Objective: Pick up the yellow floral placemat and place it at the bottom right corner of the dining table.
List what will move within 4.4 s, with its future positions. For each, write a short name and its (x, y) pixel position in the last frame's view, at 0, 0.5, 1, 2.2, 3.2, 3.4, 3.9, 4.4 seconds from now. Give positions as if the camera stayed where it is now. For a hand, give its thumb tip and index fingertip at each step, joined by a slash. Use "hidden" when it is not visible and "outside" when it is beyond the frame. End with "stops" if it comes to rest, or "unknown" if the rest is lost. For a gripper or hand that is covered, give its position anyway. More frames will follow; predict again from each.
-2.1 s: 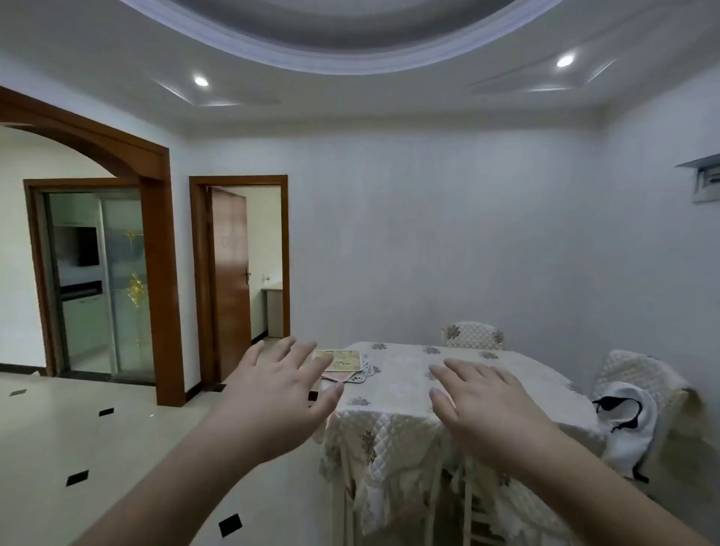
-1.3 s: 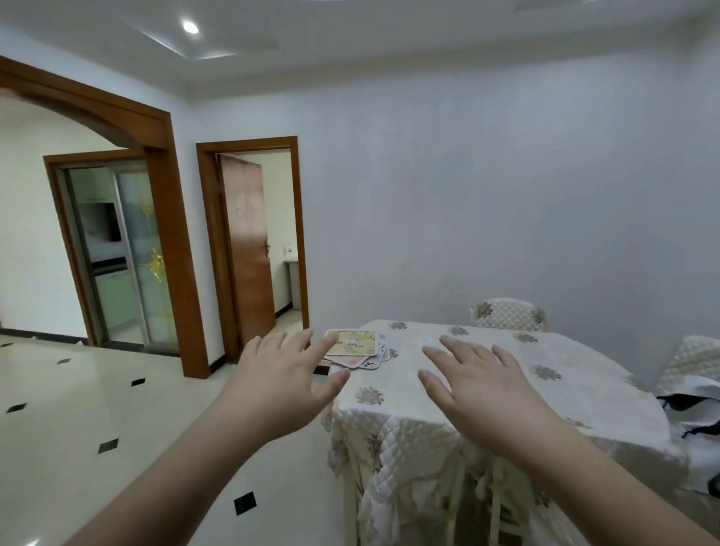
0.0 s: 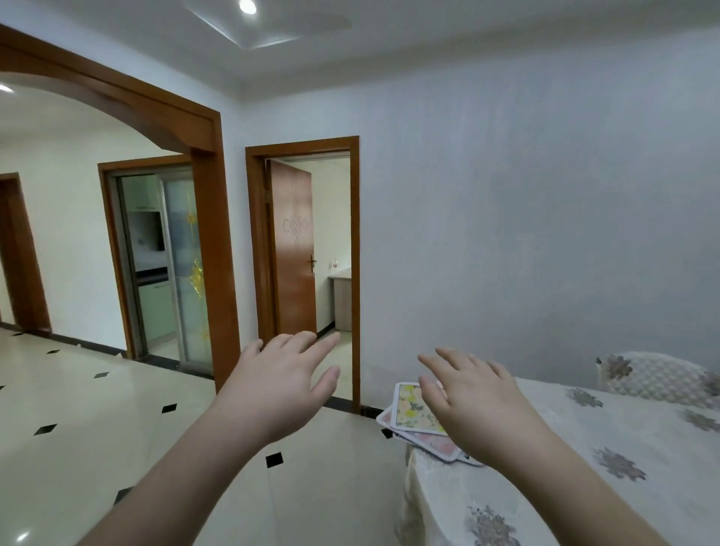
left hand: (342, 361)/(341, 325) (326, 320)/(322, 301) (279, 300)/(282, 290) (358, 278)/(360, 273) (415, 291)/(434, 293) (432, 306)/(449, 314) (447, 338)/(462, 342) (435, 380)/(448, 387)
right hand: (422, 371)/(415, 345) (380, 322)/(377, 305) (303, 297)/(308, 287) (373, 288)/(380, 294) (422, 303)/(439, 307) (437, 325)/(451, 331) (447, 346)/(463, 352) (431, 393)/(444, 404)

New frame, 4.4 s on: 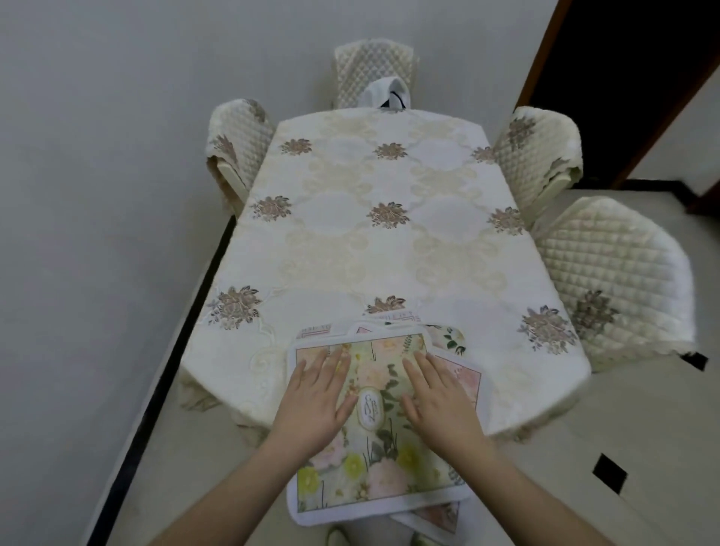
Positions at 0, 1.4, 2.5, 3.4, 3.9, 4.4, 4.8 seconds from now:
yellow floral placemat: (370, 409) (371, 409) (479, 427) outside outside outside outside
left hand: (352, 392)/(338, 370) (301, 415)/(285, 390) (401, 400)/(402, 370) (641, 442)/(647, 422) (653, 377)/(660, 361) outside outside
right hand: (405, 398)/(409, 373) (442, 401)/(438, 386) (582, 465)/(587, 437) outside outside outside outside

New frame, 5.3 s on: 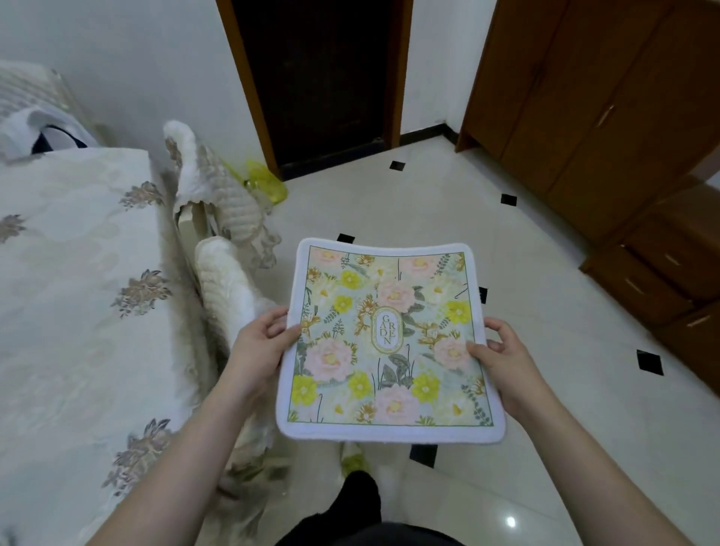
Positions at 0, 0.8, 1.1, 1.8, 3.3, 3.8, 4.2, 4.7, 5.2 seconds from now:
yellow floral placemat: (386, 329) (317, 235) (297, 229) (196, 279) (92, 398) (95, 415) stops
left hand: (300, 328)/(300, 310) (243, 250)/(239, 236) (233, 251)/(223, 243) (143, 345)/(121, 346) (82, 477)/(69, 494) (86, 496)/(73, 515) (94, 497)/(79, 516) (98, 502)/(81, 515) (99, 466)/(74, 482)
right hand: (468, 343)/(472, 323) (378, 219)/(378, 205) (351, 199)/(346, 188) (235, 214)/(224, 205) (81, 324)/(67, 324) (84, 338)/(69, 342) (87, 341)/(67, 344) (97, 344)/(73, 345) (104, 359)/(80, 364)

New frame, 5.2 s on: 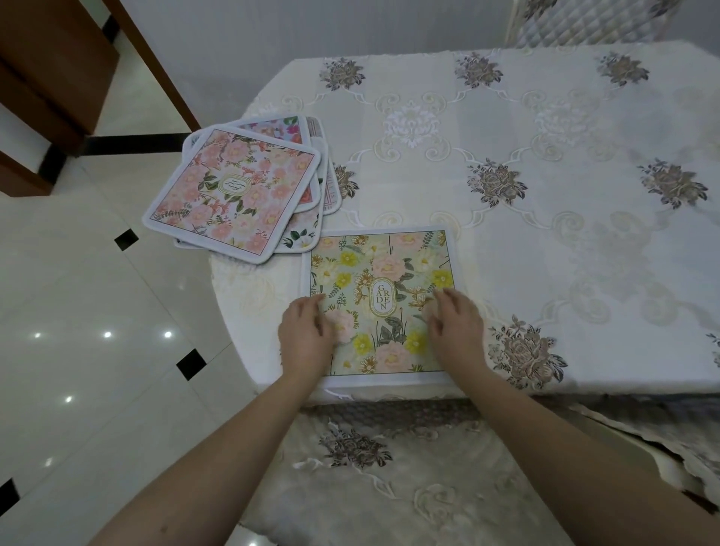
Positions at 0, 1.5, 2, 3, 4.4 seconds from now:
left hand: (322, 316)/(321, 296) (315, 345)/(301, 318) (361, 300)/(357, 270) (361, 256)/(356, 229) (309, 351)/(299, 314)
right hand: (435, 315)/(437, 292) (443, 341)/(457, 311) (363, 314)/(367, 286) (382, 249)/(394, 222) (430, 366)/(455, 344)

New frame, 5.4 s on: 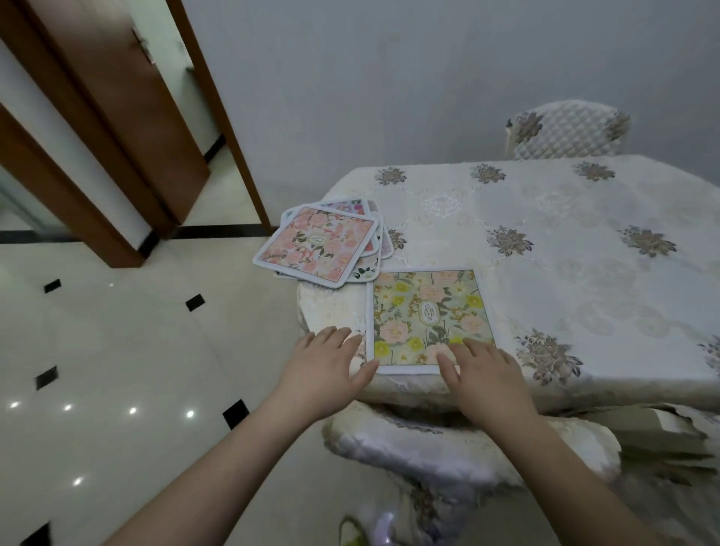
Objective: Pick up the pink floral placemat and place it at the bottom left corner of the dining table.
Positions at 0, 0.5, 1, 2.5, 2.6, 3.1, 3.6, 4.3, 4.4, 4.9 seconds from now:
left hand: (374, 361)/(361, 331) (238, 364)/(245, 331) (108, 365)/(136, 324) (202, 238)/(210, 232) (202, 233)/(211, 229) (241, 211)/(253, 207) (290, 196)/(308, 197) (310, 214)/(329, 223) (307, 216)/(328, 226) (304, 225)/(324, 235)
right hand: (441, 352)/(447, 342) (311, 346)/(330, 327) (183, 344)/(206, 318) (216, 231)/(240, 228) (210, 226)/(238, 224) (254, 228)/(274, 232) (284, 222)/(301, 232) (296, 231)/(310, 245) (293, 234)/(307, 249) (284, 250)/(304, 259)

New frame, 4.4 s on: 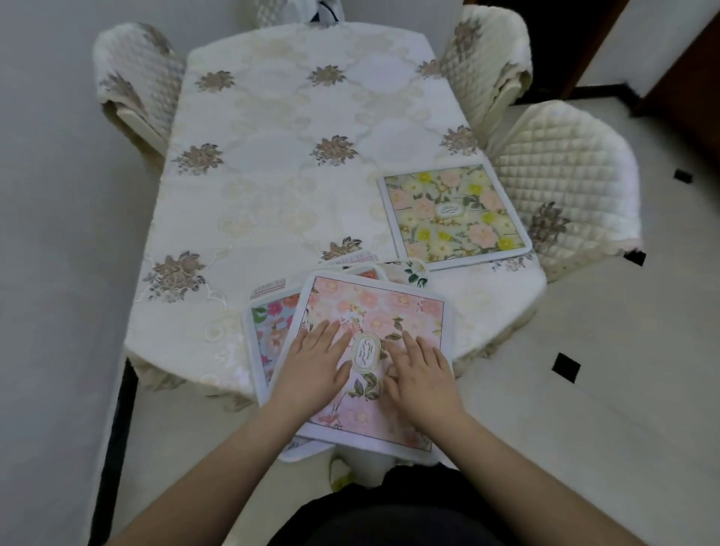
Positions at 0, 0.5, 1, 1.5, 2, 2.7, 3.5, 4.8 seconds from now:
pink floral placemat: (366, 352) (366, 352) (365, 353) (365, 356) (337, 360) (95, 444) outside (24, 246)
left hand: (349, 360)/(347, 332) (346, 380)/(346, 348) (331, 367)/(311, 335) (299, 347)/(294, 333) (267, 383)/(259, 356) outside outside outside
right hand: (389, 380)/(395, 359) (412, 395)/(413, 360) (424, 387)/(435, 351) (431, 360)/(443, 326) (405, 350)/(403, 315) (185, 387)/(186, 352) (82, 340)/(79, 314) (83, 256)/(103, 240)

